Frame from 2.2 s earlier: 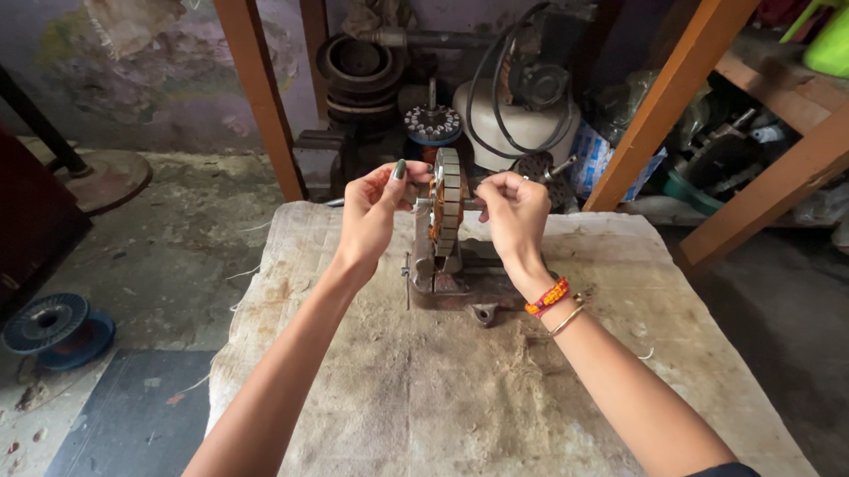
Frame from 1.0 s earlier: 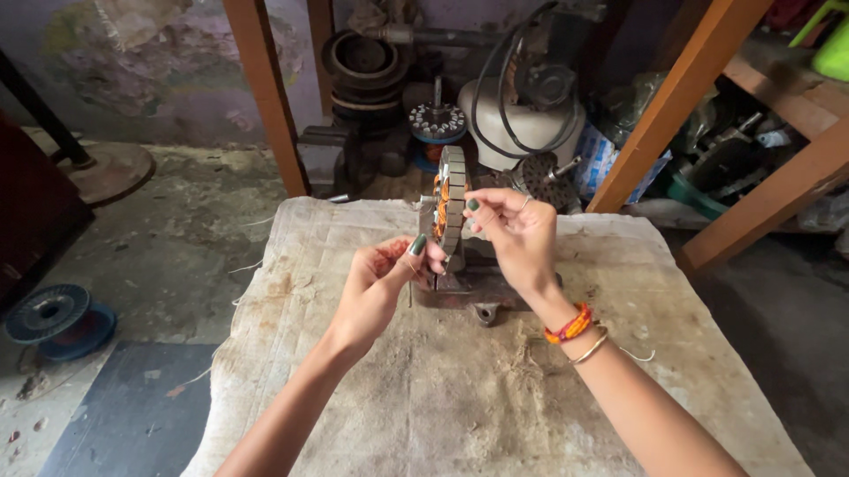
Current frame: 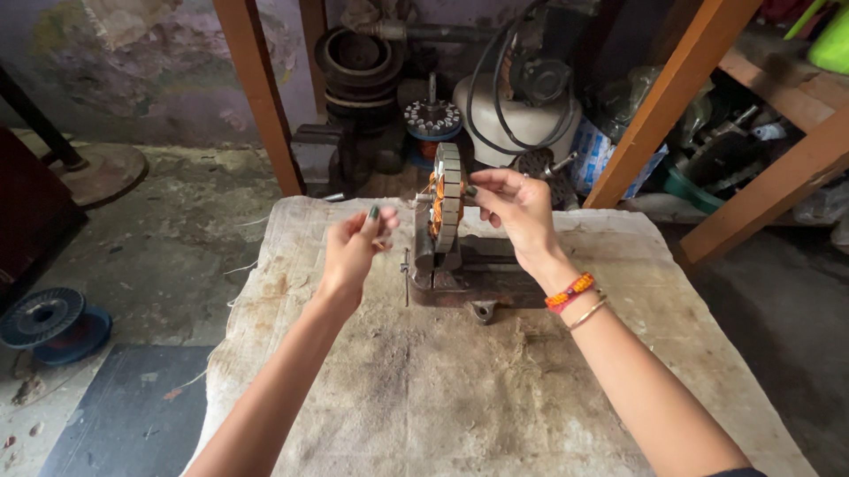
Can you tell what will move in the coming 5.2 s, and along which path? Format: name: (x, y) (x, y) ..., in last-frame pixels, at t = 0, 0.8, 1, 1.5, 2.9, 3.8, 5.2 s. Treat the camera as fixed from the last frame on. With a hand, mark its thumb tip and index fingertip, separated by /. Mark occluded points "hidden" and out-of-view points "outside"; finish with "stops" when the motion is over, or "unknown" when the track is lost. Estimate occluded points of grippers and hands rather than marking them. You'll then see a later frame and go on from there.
thin copper wire: (395, 217) (445, 263) (437, 251) (423, 192) (435, 272) (460, 250) (443, 254)
left hand: (374, 216)/(391, 214) (434, 282)/(455, 289) (424, 249)/(446, 258) (408, 188)/(430, 189) (432, 293)/(453, 303) (402, 156)/(430, 156) (426, 262)/(454, 269)
right hand: (475, 193)/(471, 181) (463, 216)/(457, 212) (491, 194)/(486, 187) (497, 198)/(490, 201) (460, 222)/(453, 215) (483, 193)/(473, 193) (470, 210)/(467, 203)

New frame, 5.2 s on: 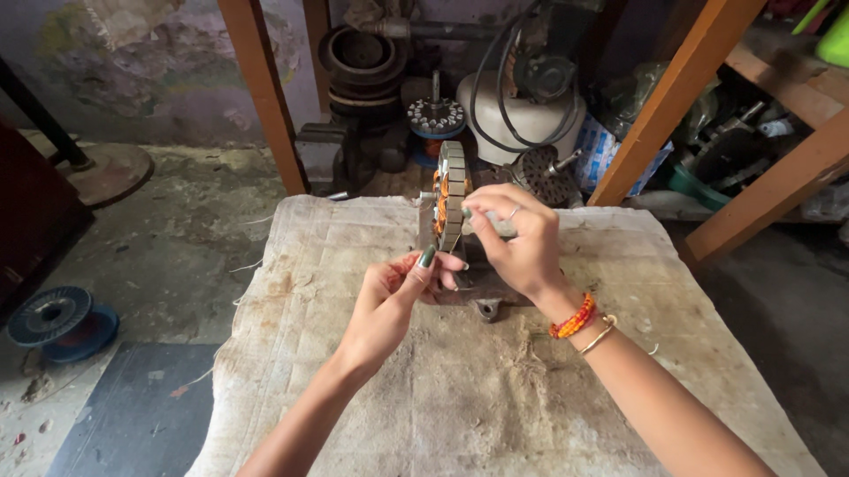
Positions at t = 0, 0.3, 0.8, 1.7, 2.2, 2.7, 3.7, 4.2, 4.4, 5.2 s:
thin copper wire: (447, 252) (439, 251) (439, 248) (473, 190) (470, 186) (405, 257) (407, 282) (407, 281) (410, 283) hidden
left hand: (429, 260)/(458, 267) (428, 267)/(455, 274) (422, 263)/(450, 269) (418, 174)/(441, 179) (413, 161)/(435, 164) (400, 247)/(411, 240) (403, 277)/(415, 267) (406, 275)/(417, 266) (397, 280)/(413, 261) (446, 177)/(453, 170)
right hand: (474, 208)/(471, 201) (463, 212)/(456, 204) (468, 208)/(465, 202) (481, 190)/(474, 195) (480, 184)/(472, 190) (484, 198)/(480, 195) (482, 177)/(494, 216) (475, 187)/(486, 218) (483, 178)/(499, 218) (490, 185)/(479, 175)

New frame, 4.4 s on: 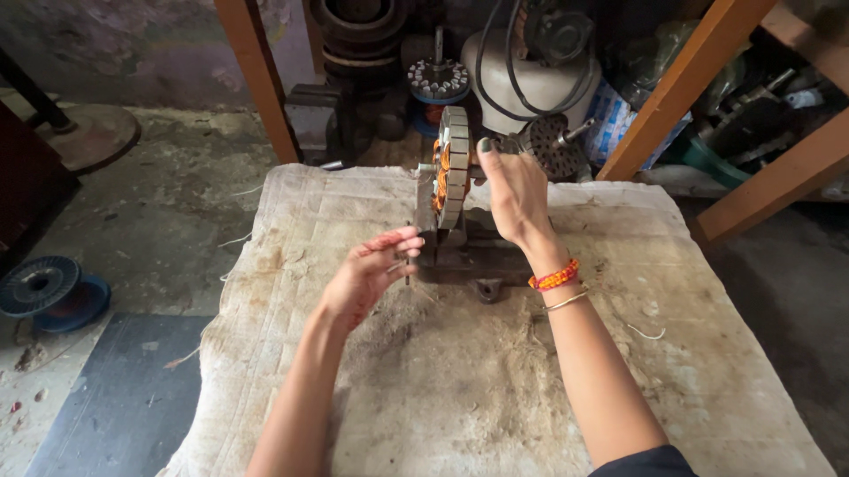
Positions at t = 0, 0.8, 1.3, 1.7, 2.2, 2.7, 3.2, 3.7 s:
left hand: (395, 254)/(413, 234) (448, 146)/(456, 139) (443, 154)/(442, 145) (443, 153)/(449, 150) (445, 151)/(451, 155) (450, 153)/(451, 151) (437, 156)/(437, 159) (442, 170)/(440, 167)
right hand: (488, 148)/(503, 191) (495, 156)/(483, 144) (489, 161)/(480, 155) (494, 156)/(484, 159) (492, 157)/(483, 159) (493, 153)/(482, 157) (494, 168)/(487, 167) (491, 171)/(487, 173)

